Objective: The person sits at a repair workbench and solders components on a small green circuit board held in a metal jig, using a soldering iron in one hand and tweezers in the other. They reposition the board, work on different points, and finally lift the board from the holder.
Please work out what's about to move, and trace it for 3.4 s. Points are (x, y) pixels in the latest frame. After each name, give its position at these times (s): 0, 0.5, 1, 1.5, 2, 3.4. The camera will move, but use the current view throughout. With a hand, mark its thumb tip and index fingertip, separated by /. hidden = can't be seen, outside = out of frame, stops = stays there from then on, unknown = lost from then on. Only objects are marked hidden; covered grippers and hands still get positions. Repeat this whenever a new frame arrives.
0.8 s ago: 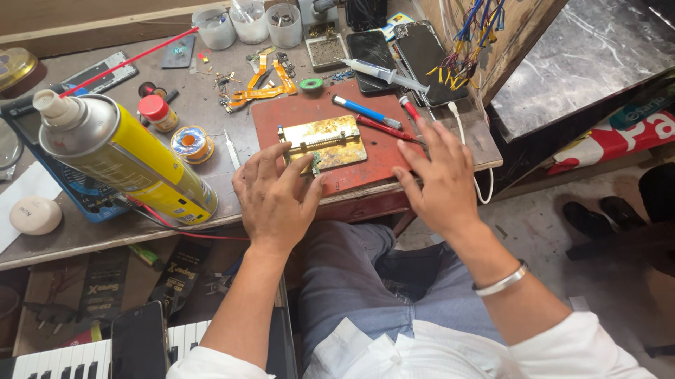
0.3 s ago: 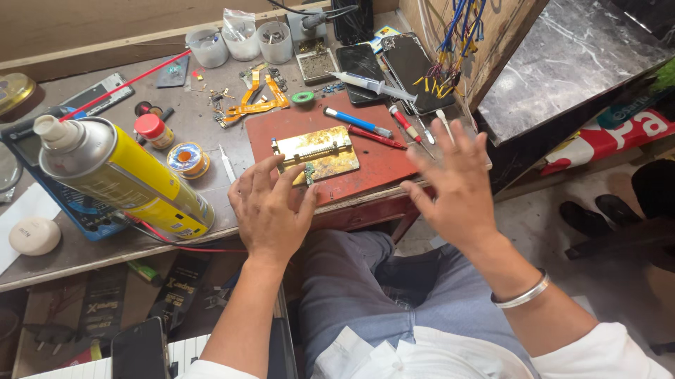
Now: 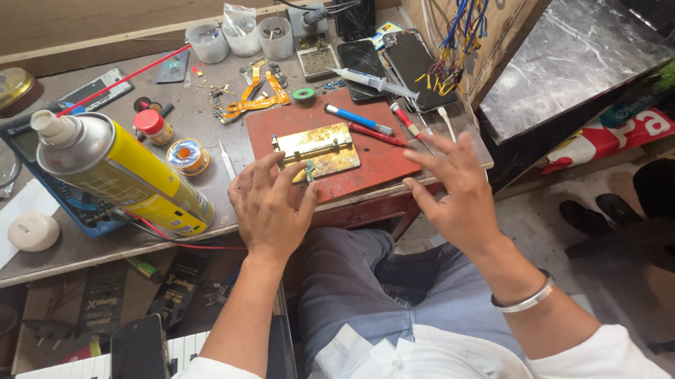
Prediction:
left hand: (315, 189)/(303, 167) (315, 188)/(301, 166) (316, 187)/(302, 166) (315, 187)/(301, 166) (314, 188)/(300, 165) (213, 189)/(177, 250)
right hand: (408, 185)/(412, 158) (405, 164)/(417, 138) (388, 182)/(382, 164) (390, 184)/(389, 176) (358, 137)/(359, 129) (375, 113)/(387, 138)

